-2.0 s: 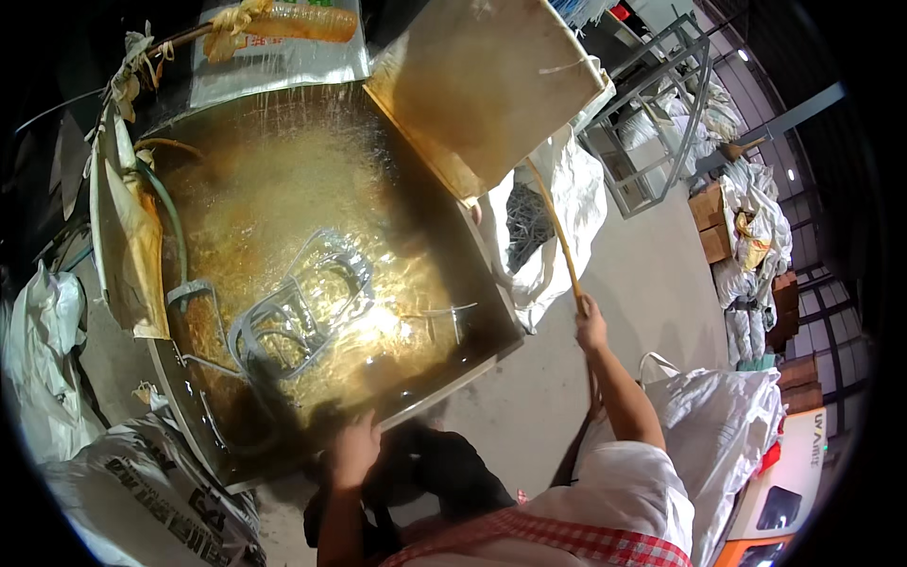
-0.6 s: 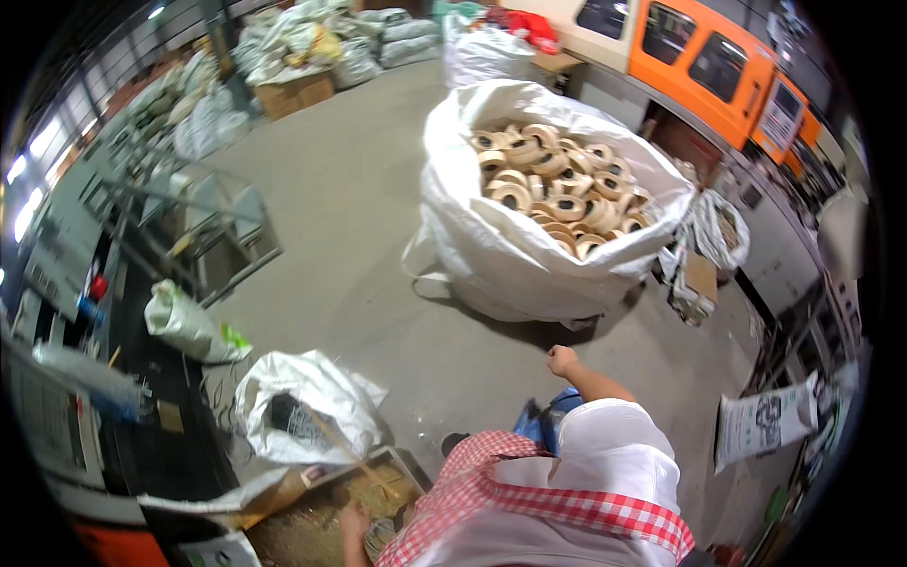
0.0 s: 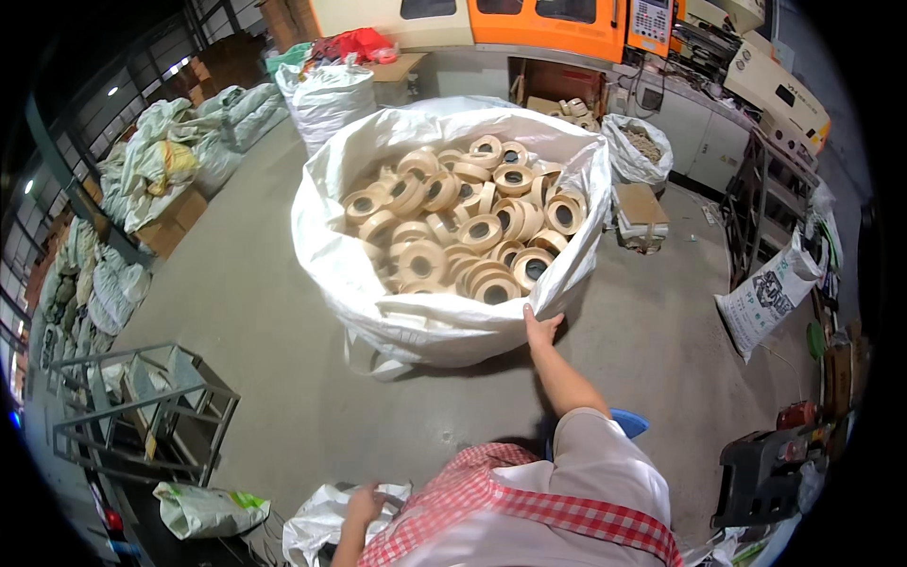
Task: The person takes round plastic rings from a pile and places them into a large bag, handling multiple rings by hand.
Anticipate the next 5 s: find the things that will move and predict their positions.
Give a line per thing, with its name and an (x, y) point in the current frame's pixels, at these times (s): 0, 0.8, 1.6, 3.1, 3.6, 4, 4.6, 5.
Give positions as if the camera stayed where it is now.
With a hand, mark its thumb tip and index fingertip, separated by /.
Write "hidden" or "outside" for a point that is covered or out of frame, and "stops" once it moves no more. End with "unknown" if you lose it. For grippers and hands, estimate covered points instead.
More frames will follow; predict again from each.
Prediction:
left hand: (386, 496)/(378, 483) (427, 332)/(438, 324) (501, 221)/(500, 217) (614, 159)/(612, 163) (609, 171)/(609, 175) (580, 182)/(577, 183) (573, 171)/(570, 173) (560, 161)/(554, 168)
right hand: (524, 310)/(559, 314) (479, 305)/(484, 322) (630, 303)/(632, 308) (653, 171)/(649, 173) (597, 141)/(596, 144) (569, 174)/(561, 173) (583, 175)/(572, 174) (572, 179)/(565, 177)

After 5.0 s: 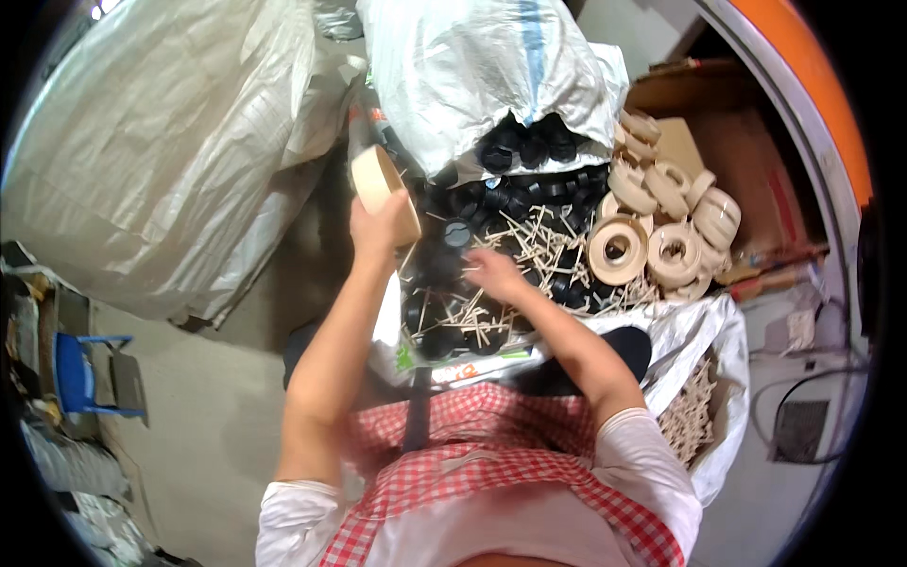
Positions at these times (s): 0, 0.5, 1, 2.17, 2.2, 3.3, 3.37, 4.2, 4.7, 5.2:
beige plastic ring: (385, 196) (332, 171) (391, 198) (491, 268) (491, 266) (501, 278) (499, 278) (495, 283) (504, 285) (519, 285)
black plastic cap: hidden hidden (494, 264) (512, 271) (513, 271) (512, 281) (510, 281) (506, 285) (515, 288) (530, 288)
left hand: (403, 190)/(384, 185) (338, 169)/(335, 168) (411, 197)/(393, 187) (501, 284)/(495, 249) (501, 281)/(493, 245) (499, 289)/(505, 257) (499, 288)/(504, 257) (497, 290)/(500, 262) (504, 292)/(507, 264) (517, 293)/(523, 263)
right hand: (468, 273)/(471, 253) (414, 209)/(415, 197) (496, 279)/(500, 264) (499, 278)/(512, 264) (500, 275)/(516, 260) (749, 178)/(701, 80) (754, 188)/(710, 73) (731, 200)/(702, 102) (733, 206)/(710, 121) (768, 247)/(759, 171)

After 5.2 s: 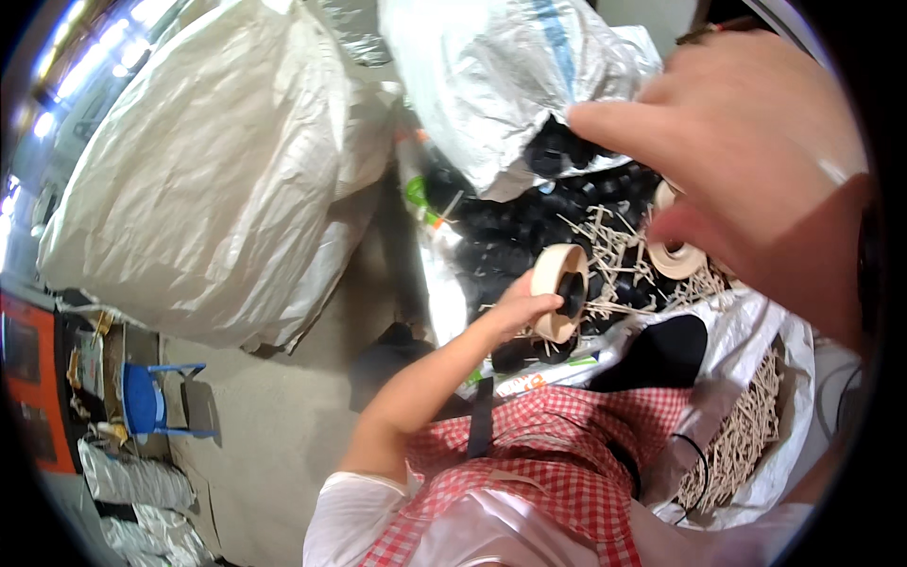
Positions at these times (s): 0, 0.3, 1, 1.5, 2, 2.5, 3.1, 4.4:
beige plastic ring: (560, 292) (544, 292) (536, 298) (541, 295) (543, 292) (543, 290) (542, 290) (534, 290)
black plastic cap: (571, 293) (556, 294) (547, 299) (551, 297) (556, 294) (554, 291) (555, 290) hidden
left hand: (559, 300)/(561, 270) (544, 303)/(549, 275) (534, 304)/(537, 282) (540, 306)/(544, 279) (538, 301)/(543, 275) (533, 295)/(539, 271) (535, 294)/(540, 269) (542, 300)/(542, 272)
right hand: (776, 207)/(742, 127) (753, 185)/(715, 118) (735, 204)/(710, 151) (724, 198)/(702, 146) (724, 176)/(704, 129) (691, 151)/(676, 112) (621, 107)/(615, 75) (542, 314)/(542, 269)

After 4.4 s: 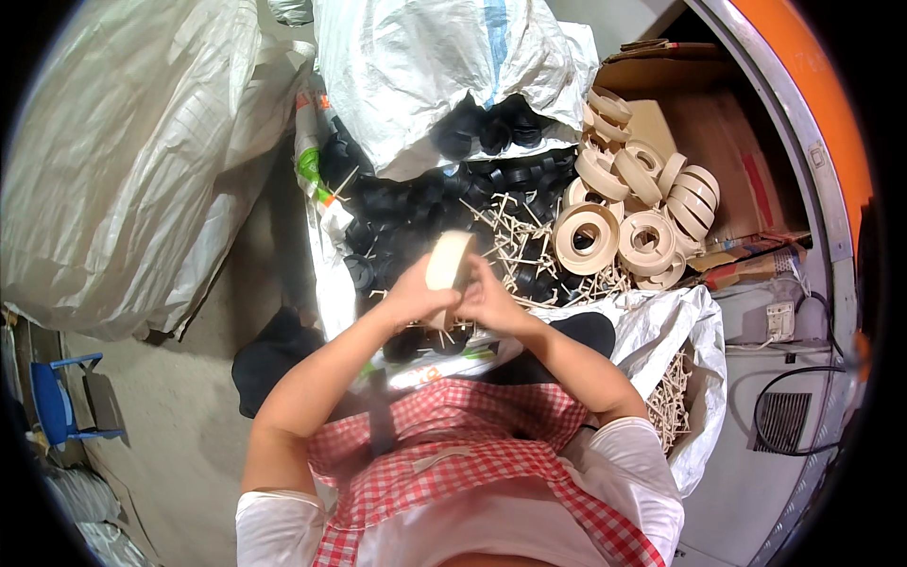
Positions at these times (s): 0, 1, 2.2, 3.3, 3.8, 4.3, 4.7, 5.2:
beige plastic ring: (449, 276) (453, 262) (454, 269) (403, 318) stops
beige plastic ring: (585, 238) (585, 238) (585, 238) (409, 222) (451, 264) (456, 252) (453, 286) (444, 287)
black plastic cap: hidden hidden hidden (465, 220) (457, 257) (460, 272) (462, 282) hidden
left hand: (458, 292)/(460, 258) (464, 295)/(454, 249) (461, 299)/(457, 260) (421, 227)/(401, 206) (442, 258)/(447, 232) (458, 272)/(456, 237) (448, 265)/(458, 257) (455, 274)/(455, 259)
right hand: (456, 302)/(460, 254) (467, 278)/(470, 261) (480, 277)/(467, 251) (465, 221)/(472, 223) (466, 288)/(464, 277) (456, 268)/(468, 245) (471, 305)/(451, 298) (457, 305)/(448, 259)

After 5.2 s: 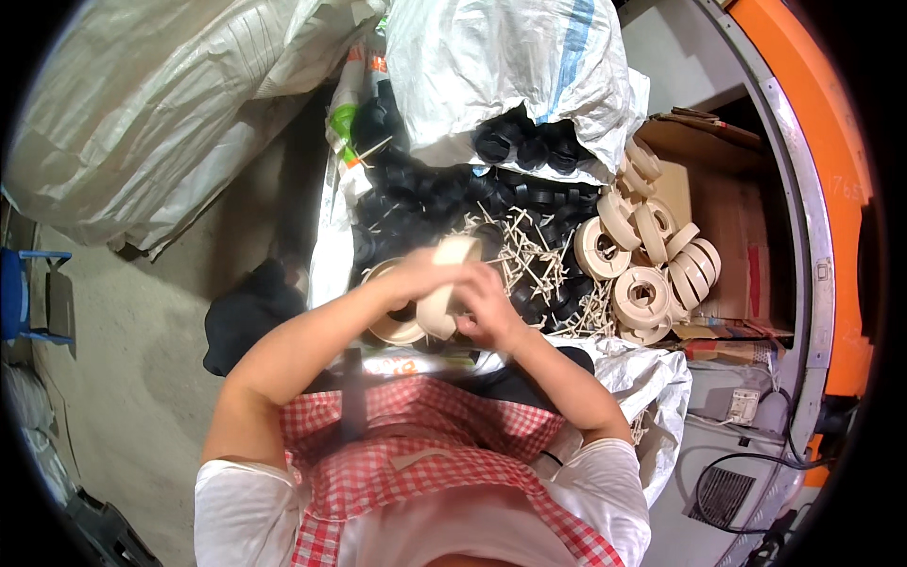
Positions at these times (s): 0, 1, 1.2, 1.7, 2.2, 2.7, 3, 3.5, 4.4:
beige plastic ring: (448, 285) (460, 273) (466, 265) (404, 302) (406, 304) (406, 304) (406, 304) (406, 304) hidden
beige plastic ring: (601, 247) (601, 247) (601, 247) (600, 258) (509, 195) (444, 200) (457, 264) (469, 244) (409, 301)
beige plastic ring: (641, 296) (641, 296) (641, 296) (641, 296) (641, 296) (641, 296) (641, 296) (641, 296) (625, 247)
black plastic cap: hidden hidden hidden hidden hidden (495, 226) (475, 277) (452, 284) (409, 297)
left hand: (468, 277)/(468, 262) (474, 284)/(474, 265) (478, 285)/(476, 251) (400, 270)/(388, 242) (457, 212)/(454, 204) (462, 231)/(444, 188) (474, 250)/(477, 235) (479, 271)/(477, 234) (444, 235)/(439, 214)
right hand: (456, 307)/(463, 259) (461, 297)/(468, 261) (480, 279)/(489, 249) (584, 275)/(602, 251) (565, 213)/(540, 193) (482, 238)/(501, 217) (468, 286)/(472, 250) (497, 261)/(467, 258) (633, 257)/(630, 243)

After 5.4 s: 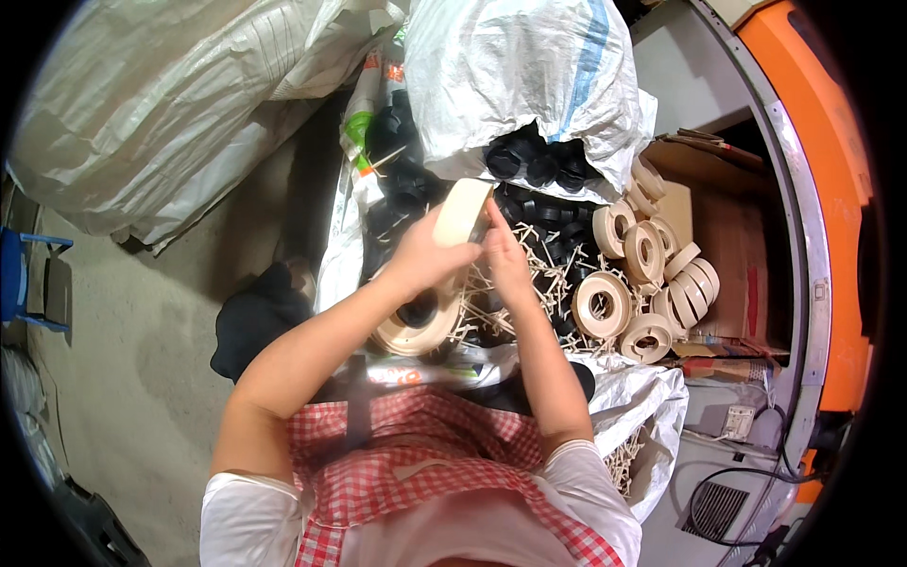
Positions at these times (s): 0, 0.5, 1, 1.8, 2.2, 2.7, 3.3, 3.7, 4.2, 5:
beige plastic ring: (417, 312) (417, 312) (417, 312) hidden hidden hidden hidden hidden hidden (458, 320)
beige plastic ring: (462, 223) (466, 247) (479, 234) (421, 313) (421, 313) (421, 313) (421, 313) (421, 313) (421, 313) (486, 329)
beige plastic ring: (601, 305) (601, 305) (601, 305) (463, 220) (454, 205) (483, 230) (483, 225) (475, 217) (434, 293) (495, 314)
black plastic cap: (482, 227) hidden hidden (427, 310) (427, 310) (427, 310) (427, 310) (427, 310) hidden hidden
black plastic cap: hidden hidden hidden hidden (510, 292) (503, 239) hidden hidden (447, 297) hidden
left hand: (478, 248)/(471, 209) (487, 262)/(487, 236) (485, 263)/(478, 224) (471, 224)/(469, 209) (473, 227)/(461, 190) (495, 262)/(490, 229) (496, 266)/(491, 224) (482, 255)/(478, 219) (368, 234)/(377, 252) (427, 299)/(422, 290)
right hand: (483, 239)/(492, 204) (487, 249)/(489, 234) (490, 265)/(487, 247) (496, 264)/(516, 228) (515, 284)/(519, 281) (504, 234)/(503, 216) (500, 252)/(511, 231) (499, 253)/(530, 214) (442, 323)/(450, 272) (497, 317)/(505, 288)

